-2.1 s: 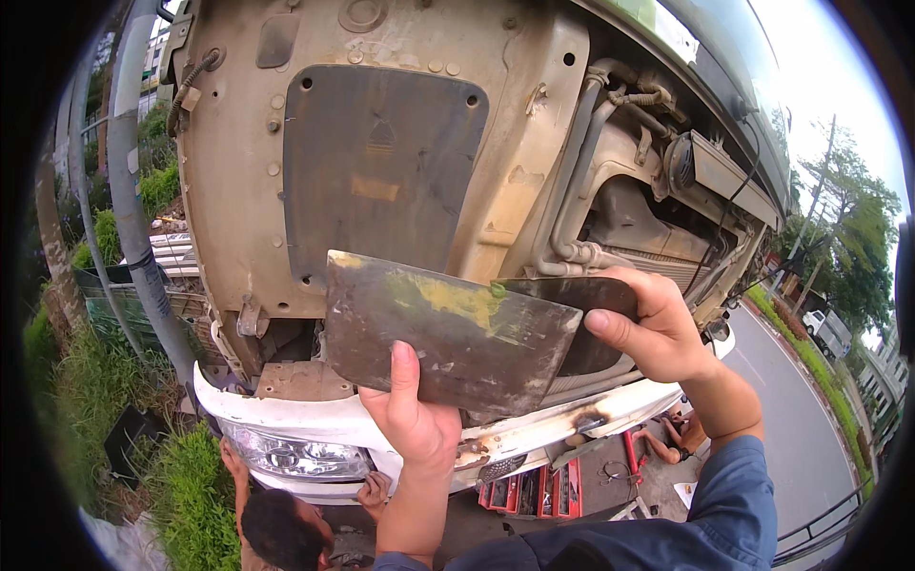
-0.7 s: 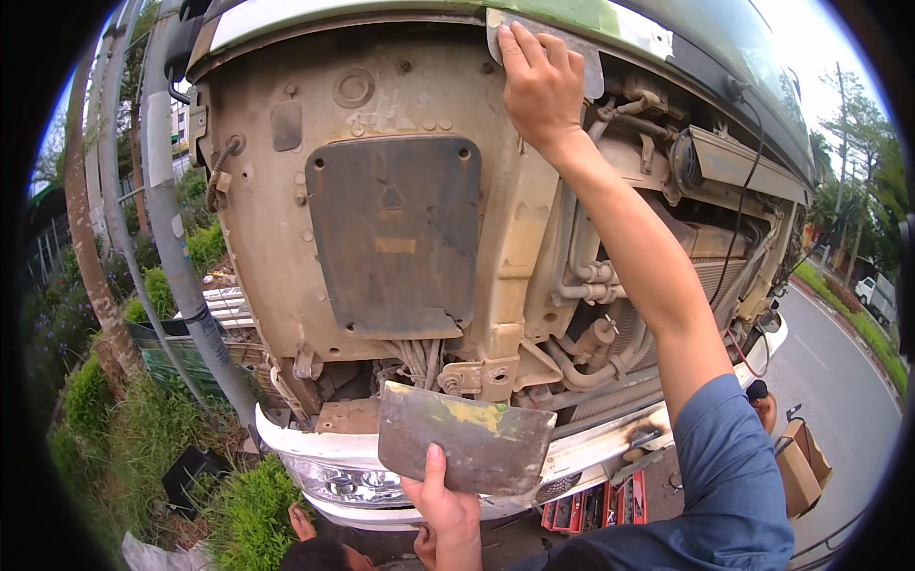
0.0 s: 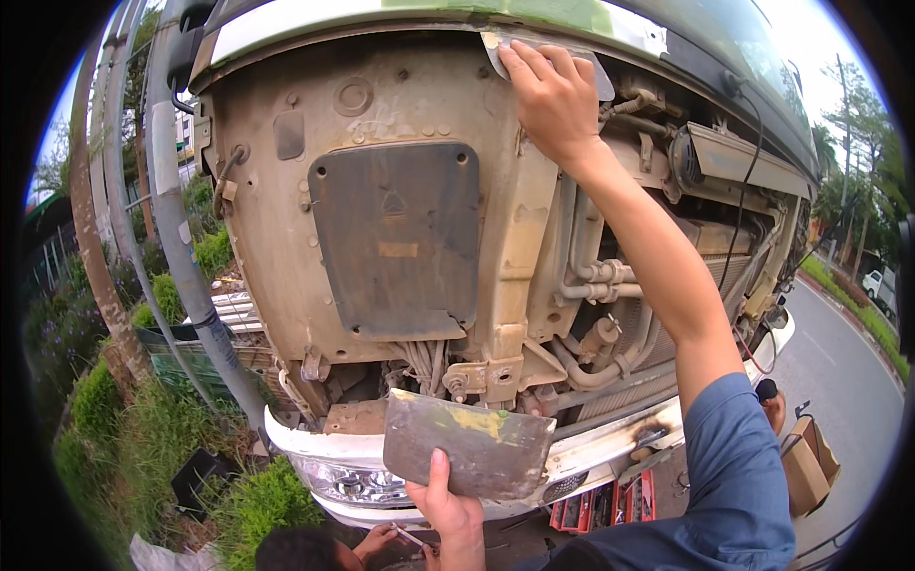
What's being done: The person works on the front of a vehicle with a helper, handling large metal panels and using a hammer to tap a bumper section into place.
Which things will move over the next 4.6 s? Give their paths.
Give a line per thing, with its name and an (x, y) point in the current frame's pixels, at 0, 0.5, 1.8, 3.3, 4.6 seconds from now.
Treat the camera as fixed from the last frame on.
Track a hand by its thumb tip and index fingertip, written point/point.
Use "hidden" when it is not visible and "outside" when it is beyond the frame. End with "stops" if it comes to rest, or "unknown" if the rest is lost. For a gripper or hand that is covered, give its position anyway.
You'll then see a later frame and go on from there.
metal putty spreader with yellow filler stains: (466, 447) (476, 444) (484, 475) (528, 496) (583, 496)
dark metal putty spreader: (548, 66) (561, 407) hidden (626, 489) (648, 454)
left hand: (440, 454)/(420, 433) (447, 451)/(424, 432) (457, 483)/(442, 465) (512, 498)/(483, 488) (572, 491)/(547, 480)
right hand: (524, 76)/(510, 51) (583, 405)/(565, 388) (531, 100)/(521, 96) (630, 466)/(618, 460) (668, 439)/(660, 428)

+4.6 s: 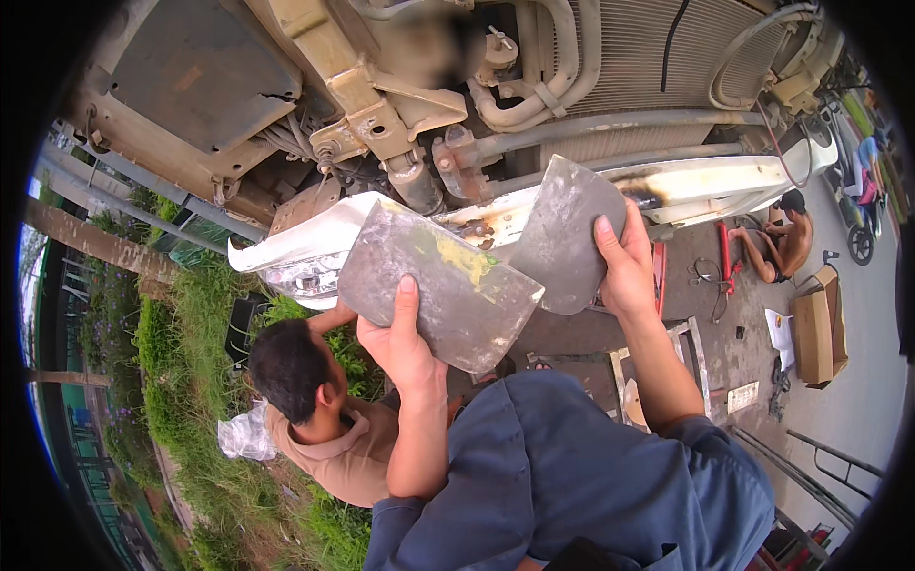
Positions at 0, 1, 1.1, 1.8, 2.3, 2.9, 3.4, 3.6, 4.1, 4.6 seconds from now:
metal putty spreader with yellow filler stains: (437, 285) (462, 268) (461, 268) (449, 269) (458, 282) (458, 296) (505, 297) (496, 290) (470, 283) (520, 287)
dark metal putty spreader: (566, 234) (581, 208) (579, 208) (559, 239) (552, 251) (549, 267) (602, 290) (588, 313) (638, 290) (602, 337)
left hand: (408, 279)/(390, 260) (437, 262)/(422, 248) (436, 261)/(420, 247) (425, 260)/(408, 252) (436, 271)/(423, 262) (437, 282)/(429, 274) (486, 280)/(474, 270) (476, 275)/(464, 265) (450, 269)/(436, 256) (505, 279)/(499, 272)
right hand: (598, 218)/(593, 197) (609, 223)/(631, 186) (609, 223)/(628, 186) (573, 263)/(568, 236) (561, 271)/(554, 263) (560, 286)/(553, 280) (609, 311)/(611, 273) (603, 322)/(598, 288) (640, 284)/(628, 254) (584, 326)/(569, 348)

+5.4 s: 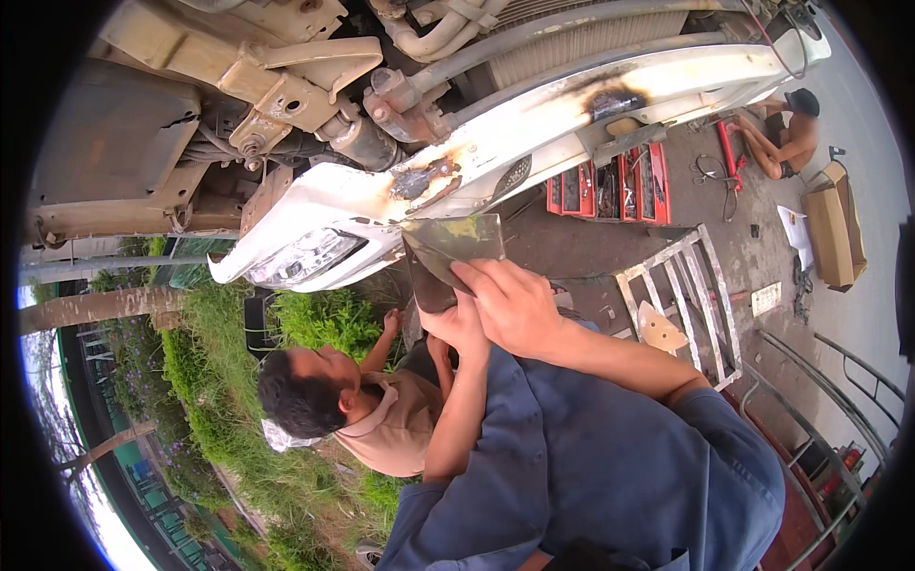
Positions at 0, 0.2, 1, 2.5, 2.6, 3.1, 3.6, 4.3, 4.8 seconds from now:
metal putty spreader with yellow filler stains: (452, 253) (459, 271) (450, 266) (454, 302) (441, 296) (445, 247) (384, 233) (466, 246) (411, 257)
dark metal putty spreader: (440, 263) (525, 250) (444, 261) (524, 179) (547, 165) (527, 208) (524, 274) (560, 266) (529, 217)
left hand: (454, 269)/(439, 262) (448, 285)/(432, 278) (458, 284)/(455, 278) (451, 289)/(488, 268) (439, 286)/(466, 266) (427, 247)/(399, 240) (375, 236)/(348, 236) (455, 247)/(430, 235) (417, 270)/(391, 265)
right hand: (485, 284)/(476, 256) (543, 271)/(542, 260) (495, 276)/(483, 260) (532, 191)/(525, 178) (552, 164)/(545, 154) (543, 214)/(532, 190) (545, 254)/(532, 243) (530, 246)/(519, 263) (536, 237)/(540, 211)

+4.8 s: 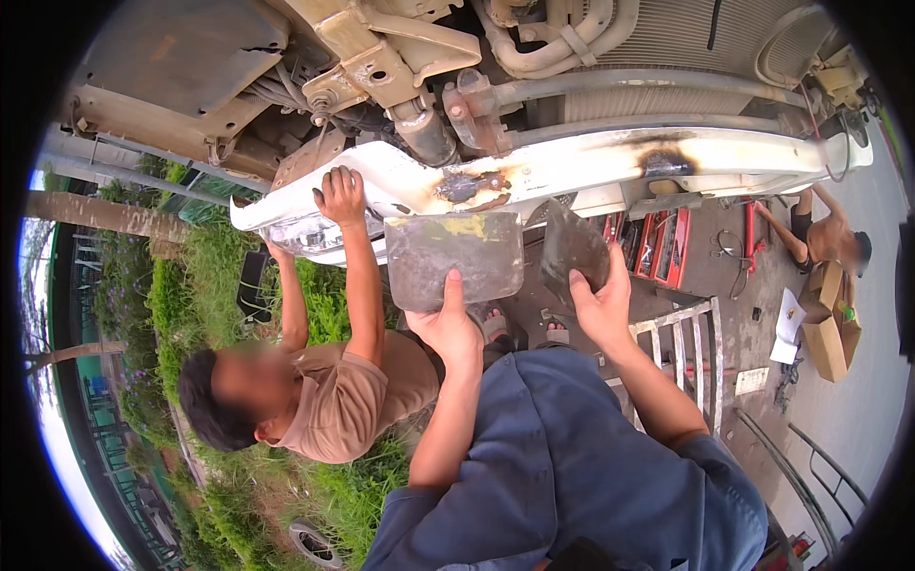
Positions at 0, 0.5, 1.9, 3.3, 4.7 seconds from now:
metal putty spreader with yellow filler stains: (453, 260) (497, 265) (582, 285) (569, 251) (568, 287)
dark metal putty spreader: (573, 251) (501, 294) (577, 326) (583, 304) (609, 274)
left hand: (456, 273)/(431, 262) (476, 292)/(484, 276) (561, 311)/(569, 292) (560, 305)/(552, 248) (559, 332)/(560, 281)
right hand: (575, 272)/(585, 248) (532, 318)/(509, 290) (594, 344)/(586, 322) (594, 330)/(591, 304) (613, 299)/(617, 276)

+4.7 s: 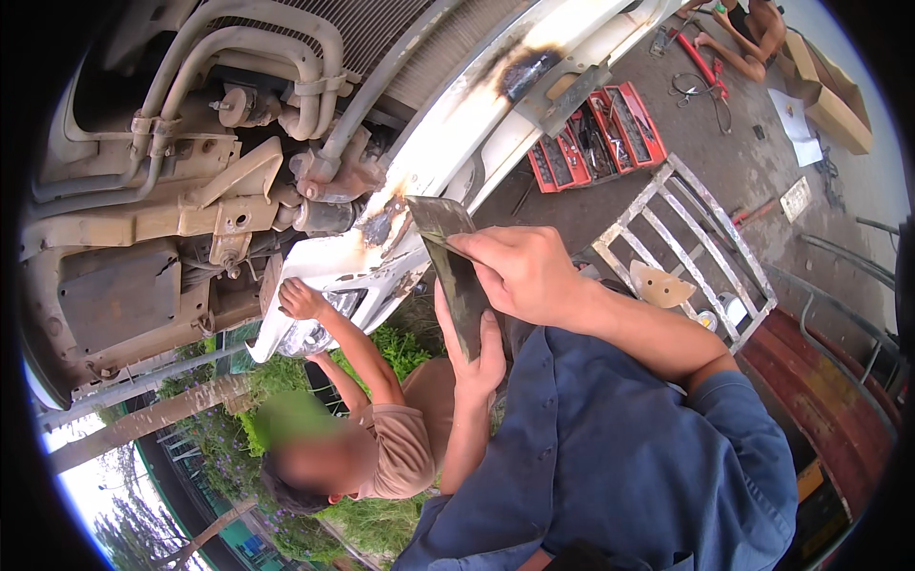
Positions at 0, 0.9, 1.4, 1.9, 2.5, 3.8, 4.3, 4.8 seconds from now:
metal putty spreader with yellow filler stains: (455, 271) (471, 262) (462, 261) (466, 267) (462, 261) (465, 274) (437, 290) (404, 297)
dark metal putty spreader: (455, 247) (470, 221) (460, 260) (460, 249) (463, 243) (556, 257) (537, 267) (469, 279)
left hand: (478, 313)/(437, 275) (484, 309)/(446, 257) (485, 305)/(464, 266) (485, 305)/(462, 258) (480, 307)/(448, 253) (433, 301)/(400, 274) (464, 295)/(417, 277) (444, 295)/(426, 276)
right hand: (481, 264)/(461, 244) (498, 237)/(480, 221) (500, 286)/(474, 260) (499, 274)/(474, 251) (494, 261)/(473, 240) (539, 231)/(537, 204) (517, 241)/(522, 214) (494, 299)/(467, 279)

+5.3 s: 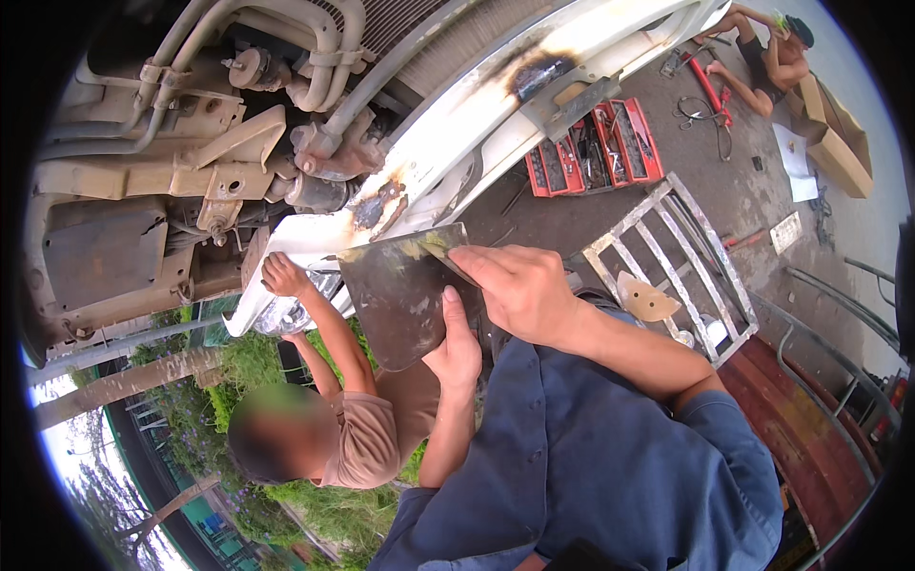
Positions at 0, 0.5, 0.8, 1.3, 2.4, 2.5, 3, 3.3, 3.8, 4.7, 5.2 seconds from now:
metal putty spreader with yellow filler stains: (405, 293) (387, 278) (388, 268) (394, 278) (371, 271) (369, 273) (334, 314) (330, 323) (328, 331) (337, 322) (334, 330)
dark metal putty spreader: (450, 260) (522, 251) (542, 260) hidden (375, 224) (373, 224) hidden hidden hidden hidden hidden
left hand: (453, 294)/(432, 273) (408, 289)/(375, 270) (397, 277)/(374, 265) (403, 287)/(388, 280) (355, 284)/(362, 268) (352, 284)/(359, 267) (328, 325)/(332, 310) (323, 333)/(330, 319) (319, 339)/(329, 326) (329, 331)/(340, 318) (324, 338)/(333, 322)
right hand: (487, 277)/(464, 250) (510, 192)/(499, 187) (507, 238)/(494, 285) (484, 251)/(477, 263) (394, 263)/(382, 247) (392, 266)/(380, 248) unknown

